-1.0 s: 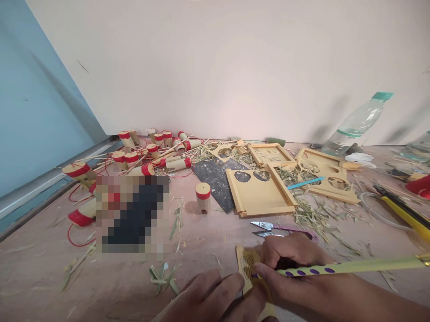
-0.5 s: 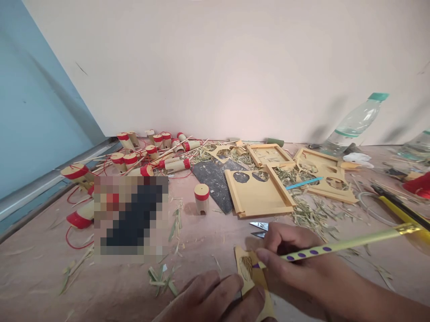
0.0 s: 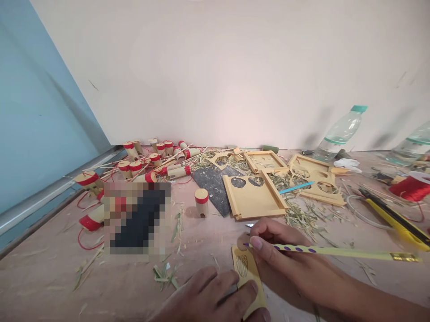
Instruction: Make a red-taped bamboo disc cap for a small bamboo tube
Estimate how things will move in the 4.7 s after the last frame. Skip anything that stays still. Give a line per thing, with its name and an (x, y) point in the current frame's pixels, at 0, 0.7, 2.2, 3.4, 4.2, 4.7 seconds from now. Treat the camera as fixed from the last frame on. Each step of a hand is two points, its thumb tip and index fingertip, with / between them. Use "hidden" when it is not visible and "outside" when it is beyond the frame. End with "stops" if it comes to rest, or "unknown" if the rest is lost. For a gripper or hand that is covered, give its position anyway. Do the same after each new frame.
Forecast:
yellow pencil with purple dots: (331, 252) (310, 284) (333, 290) hidden hidden hidden
thin yellow strip with drawn pattern: hidden (251, 293) (232, 211) (248, 233) (246, 244) (249, 260)
small purple thread snips: (251, 227) (251, 227) (269, 220) (254, 243) (253, 249) (253, 249)
right hand: (250, 236)/(254, 249) (280, 236)/(258, 240) (268, 226)/(263, 225) (253, 255)/(263, 285) (255, 262)/(265, 296) (254, 258)/(266, 286)

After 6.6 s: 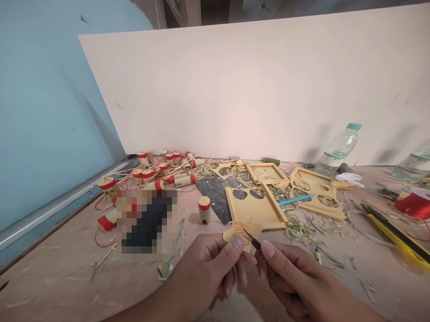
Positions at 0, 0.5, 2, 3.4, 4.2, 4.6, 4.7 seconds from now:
thin yellow strip with drawn pattern: (242, 236) (242, 236) (244, 249) (247, 255) (251, 259) (246, 244) (245, 242)
small purple thread snips: (259, 247) (259, 246) (257, 249) (272, 255) (276, 244) (271, 237) (270, 242)
left hand: (249, 234)/(255, 267) (251, 233)/(258, 267) (257, 246)/(254, 290) (263, 266)/(255, 286) (250, 278)/(242, 281) (255, 256)/(256, 298) (253, 246)/(256, 289)
right hand: (259, 239)/(264, 280) (259, 240)/(264, 281) (256, 245)/(268, 290) (245, 271)/(263, 286) (251, 261)/(275, 271) (269, 232)/(271, 266) (273, 232)/(265, 271)

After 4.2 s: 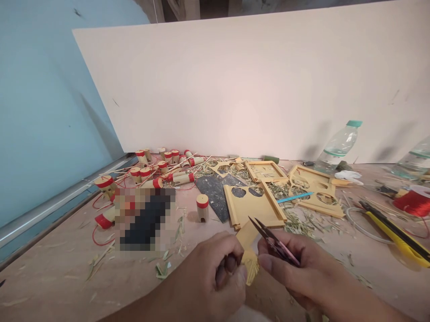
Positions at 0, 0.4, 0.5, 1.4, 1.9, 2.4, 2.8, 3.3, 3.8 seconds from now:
thin yellow strip with drawn pattern: (249, 257) (244, 243) (242, 240) (241, 239) (242, 242) (243, 245) (242, 245) (241, 248) (241, 251)
small purple thread snips: (274, 242) (269, 234) (268, 239) (259, 249) (259, 249) (258, 249) (258, 250) (259, 256) (258, 258)
left hand: (248, 276)/(239, 279) (253, 254)/(253, 295) (250, 244)/(253, 286) (255, 245)/(257, 293) (255, 246)/(256, 297) (260, 251)/(266, 304) (261, 256)/(257, 314) (254, 257)/(242, 313) (254, 262)/(234, 317)
right hand: (248, 259)/(272, 269) (267, 230)/(269, 264) (271, 230)/(263, 269) (260, 242)/(263, 287) (257, 242)/(262, 289) (258, 243)/(265, 294) (260, 244)/(268, 291) (261, 248)/(272, 299) (260, 244)/(273, 297)

